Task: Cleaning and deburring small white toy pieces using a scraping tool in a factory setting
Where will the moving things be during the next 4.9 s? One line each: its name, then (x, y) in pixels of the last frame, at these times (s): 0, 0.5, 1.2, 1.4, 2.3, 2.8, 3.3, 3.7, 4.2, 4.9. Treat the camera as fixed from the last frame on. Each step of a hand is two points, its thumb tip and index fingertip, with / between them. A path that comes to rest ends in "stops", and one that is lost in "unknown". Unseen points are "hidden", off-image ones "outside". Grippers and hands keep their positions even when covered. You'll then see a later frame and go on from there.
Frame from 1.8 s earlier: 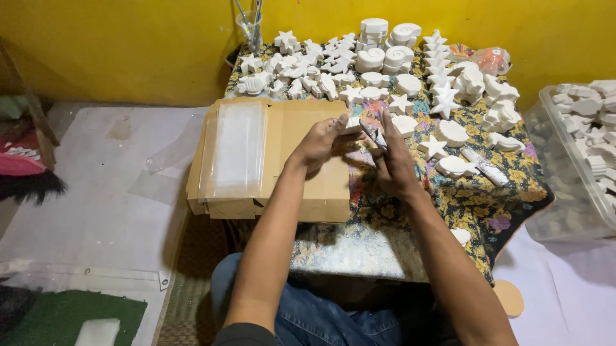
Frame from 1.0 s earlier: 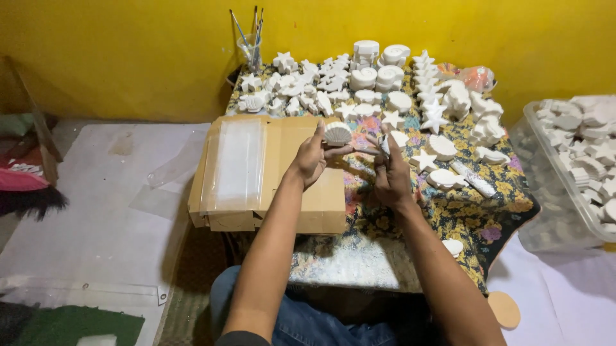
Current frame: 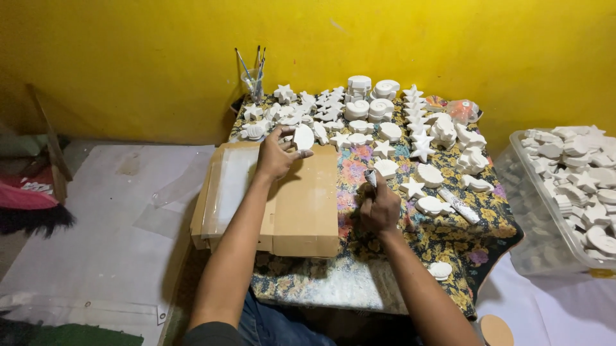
metal scraping tool with white-wrapped handle: (372, 179) (371, 181) (365, 183) (362, 185) (362, 186) (362, 187) (360, 181) (358, 175) (440, 165) (495, 148)
white scallop shell piece: (303, 137) (264, 122) hidden hidden hidden hidden hidden (243, 118) stops
left hand: (310, 155)/(294, 130) (279, 129)/(254, 120) (249, 116)/(227, 110) (252, 114)/(228, 110) (245, 124)/(231, 118) (254, 117)/(234, 116) (240, 107)/(224, 104) (311, 143)/(301, 128) (329, 177)/(320, 167) (322, 178)/(317, 169)
right hand: (367, 187)/(370, 171) (363, 187)/(368, 171) (358, 189)/(361, 175) (358, 190)/(360, 174) (360, 189)/(360, 173) (360, 190)/(361, 173) (355, 186)/(359, 172) (355, 179)/(357, 173) (436, 166)/(424, 170) (474, 165)/(492, 165)

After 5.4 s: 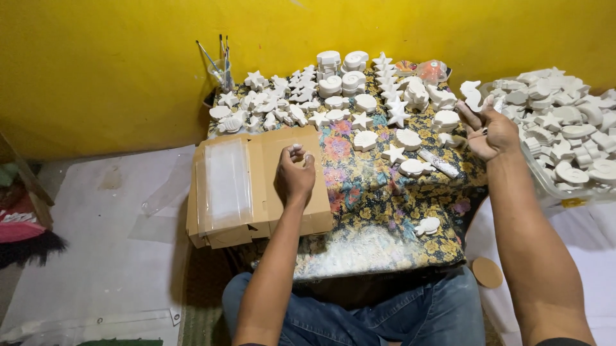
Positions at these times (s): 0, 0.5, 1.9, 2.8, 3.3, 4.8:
metal scraping tool with white-wrapped handle: (493, 108) (496, 103) (426, 71) (458, 55) (423, 70) (482, 57)
white seahorse piece: (472, 95) (474, 110) hidden hidden hidden (448, 120)
white dolphin piece: (441, 96) (441, 96) hidden (421, 64) hidden (440, 63)
right hand: (488, 105)/(483, 99) (464, 109)/(485, 110) (409, 96)/(432, 77) (437, 58)/(441, 64) (411, 93)/(424, 81) (465, 56)/(460, 72)

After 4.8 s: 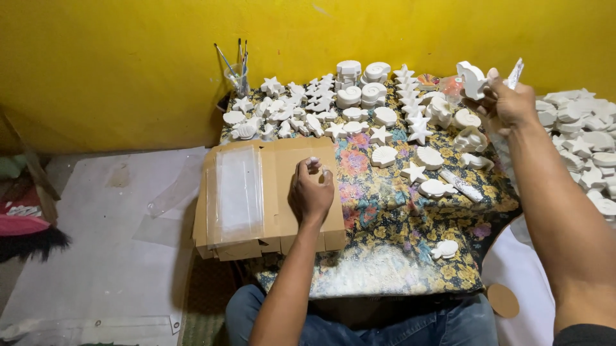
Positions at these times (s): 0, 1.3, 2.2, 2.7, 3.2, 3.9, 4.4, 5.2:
metal scraping tool with white-wrapped handle: (515, 74) (514, 71) (499, 91) outside outside hidden hidden hidden
white dolphin piece: (471, 79) (471, 80) (477, 109) (467, 114) stops
right hand: (496, 72)/(489, 88) (481, 87)/(497, 86) (473, 110)/(495, 109) outside outside outside outside outside

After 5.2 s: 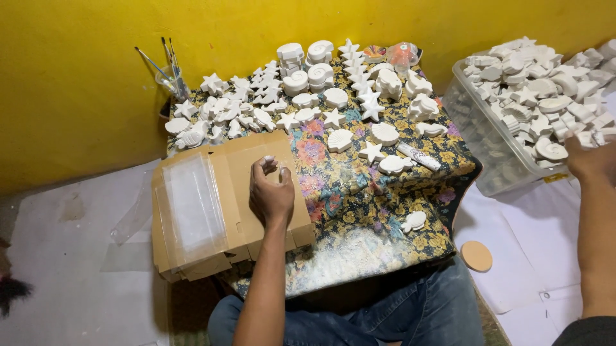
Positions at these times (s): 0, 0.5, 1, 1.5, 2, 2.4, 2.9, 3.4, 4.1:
metal scraping tool with white-wrapped handle: hidden hidden hidden hidden hidden hidden hidden (512, 69) (491, 61)
left hand: (282, 171)/(271, 161) (281, 172)/(271, 162) (279, 172)/(268, 161) (277, 172)/(268, 161) (274, 174)/(266, 161) (272, 176)/(267, 162) (272, 176)/(265, 161) (272, 176)/(263, 162) (269, 206)/(255, 189)
right hand: (573, 132)/(607, 141) (574, 125)/(591, 122) (575, 116)/(580, 118) (562, 131)/(565, 122) (568, 113)/(567, 116) (567, 112)/(568, 115) (564, 121)/(566, 118) (508, 78)/(514, 57) (491, 67)/(504, 67)

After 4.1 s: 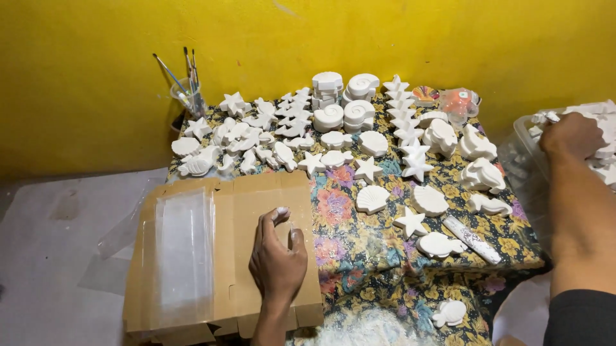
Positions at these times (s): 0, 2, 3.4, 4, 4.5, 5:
metal scraping tool with white-wrapped handle: (549, 118) (380, 243) (347, 199) (324, 207) stops
right hand: (547, 125)/(562, 127) (354, 233)/(364, 208) (340, 204)/(347, 196) (332, 215)/(322, 206) (330, 213)/(328, 205) (331, 212)/(323, 201)

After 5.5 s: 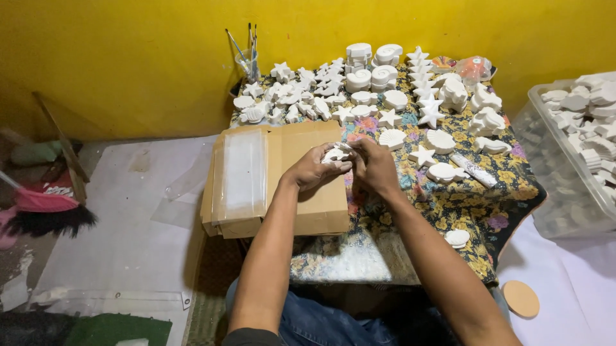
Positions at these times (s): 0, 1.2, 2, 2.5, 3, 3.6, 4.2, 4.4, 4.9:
left hand: (340, 166)/(342, 148) (336, 166)/(333, 138) (337, 158)/(335, 132) (336, 158)/(334, 131) (342, 166)/(335, 133) (343, 170)/(338, 137) (344, 172)/(341, 138) (344, 173)/(342, 140) (343, 170)/(336, 137)

